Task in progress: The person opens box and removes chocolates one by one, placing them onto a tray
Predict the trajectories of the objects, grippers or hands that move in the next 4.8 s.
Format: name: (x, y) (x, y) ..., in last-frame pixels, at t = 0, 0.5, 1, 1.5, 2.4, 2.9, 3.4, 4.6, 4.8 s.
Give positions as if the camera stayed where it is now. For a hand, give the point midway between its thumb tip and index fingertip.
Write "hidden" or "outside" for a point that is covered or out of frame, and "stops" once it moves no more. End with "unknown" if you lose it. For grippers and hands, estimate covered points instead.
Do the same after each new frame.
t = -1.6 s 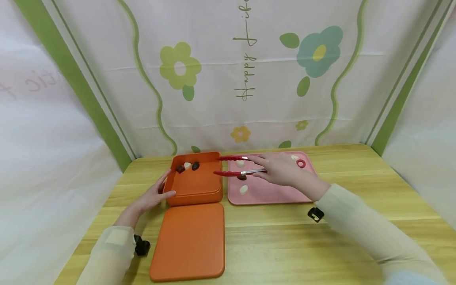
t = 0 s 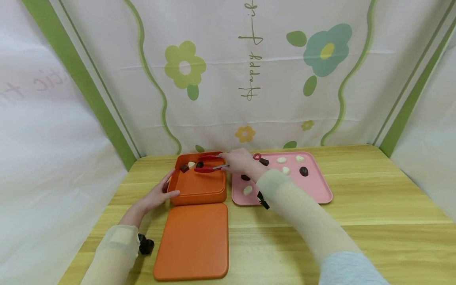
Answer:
red-tipped metal tongs: (227, 162) (225, 162) (224, 163) (225, 163) (246, 157) (265, 161) (295, 176) (314, 193) (314, 192)
dark oval chocolate: (199, 165) (199, 165) (199, 165) (198, 165) (206, 152) (222, 156) (249, 170) (269, 187) (268, 189)
right hand: (219, 164) (217, 165) (217, 166) (217, 166) (237, 159) (258, 165) (288, 179) (307, 197) (307, 196)

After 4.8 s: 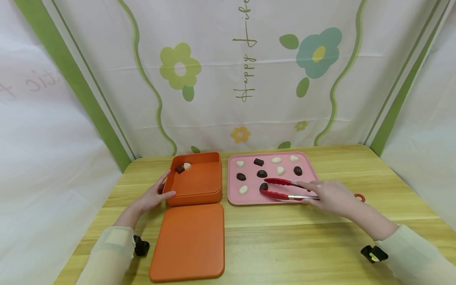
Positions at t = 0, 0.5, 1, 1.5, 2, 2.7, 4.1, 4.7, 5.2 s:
red-tipped metal tongs: (308, 191) (304, 185) (287, 175) (260, 166) (243, 161) (222, 161) (214, 165) (214, 166) (223, 161)
right hand: (301, 195) (298, 188) (281, 179) (253, 170) (233, 163) (214, 163) (207, 168) (206, 168) (214, 164)

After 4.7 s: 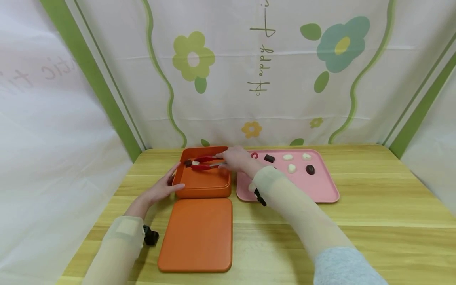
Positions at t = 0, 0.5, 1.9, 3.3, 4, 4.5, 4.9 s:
red-tipped metal tongs: (224, 161) (234, 157) (301, 173) (348, 194) (347, 193) (331, 182) (298, 171)
white heart-shaped chocolate: (195, 163) (199, 159) (252, 166) (295, 182) stops
right hand: (216, 163) (224, 160) (292, 176) (337, 195) (338, 195) (323, 184) (289, 173)

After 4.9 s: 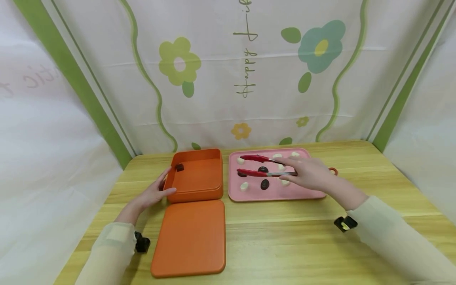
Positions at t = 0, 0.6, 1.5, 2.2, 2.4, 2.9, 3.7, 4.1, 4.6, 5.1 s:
red-tipped metal tongs: (285, 168) (249, 159) (220, 160) (210, 162) (210, 162) (206, 163) (209, 162) (219, 158) (236, 155) (259, 157)
dark square chocolate: (180, 167) (180, 167) (180, 167) (180, 167) (180, 167) (180, 167) (181, 164) (186, 160) (197, 157) (216, 156)
right hand: (277, 171) (240, 162) (213, 163) (203, 165) (203, 165) (200, 167) (202, 165) (210, 161) (227, 157) (254, 161)

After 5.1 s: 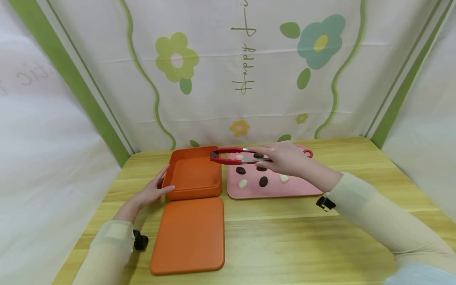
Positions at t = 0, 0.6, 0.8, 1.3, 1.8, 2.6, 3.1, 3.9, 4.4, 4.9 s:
red-tipped metal tongs: (258, 155) (299, 161) (311, 163) (340, 172) (358, 185) (355, 188) (353, 183) (346, 178) (352, 177) (350, 175)
dark square chocolate: (214, 154) (250, 155) (260, 155) (287, 161) (304, 171) (303, 177) stops
right hand: (252, 159) (294, 164) (306, 166) (334, 175) (350, 187) (347, 189) (348, 185) (340, 174) (346, 172) (346, 170)

